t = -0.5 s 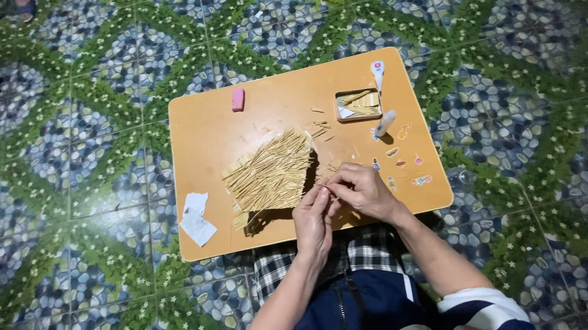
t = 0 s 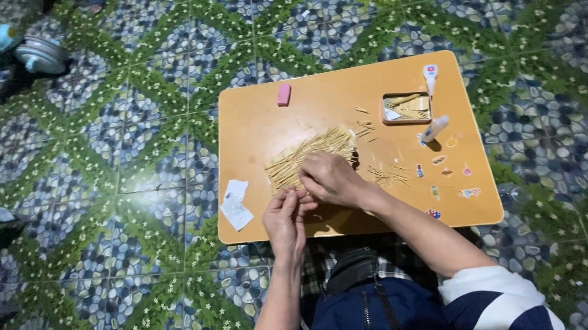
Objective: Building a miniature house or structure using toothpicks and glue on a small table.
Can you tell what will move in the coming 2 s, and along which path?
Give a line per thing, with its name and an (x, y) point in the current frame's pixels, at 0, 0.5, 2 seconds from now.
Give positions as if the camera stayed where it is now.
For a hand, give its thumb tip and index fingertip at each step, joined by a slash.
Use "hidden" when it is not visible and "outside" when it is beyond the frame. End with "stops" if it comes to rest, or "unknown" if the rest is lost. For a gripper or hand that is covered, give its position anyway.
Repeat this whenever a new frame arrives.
left hand: (291, 192)/(292, 188) (260, 191)/(260, 188) (259, 179)/(259, 166)
right hand: (301, 177)/(309, 177) (281, 151)/(280, 157) (264, 171)/(272, 173)

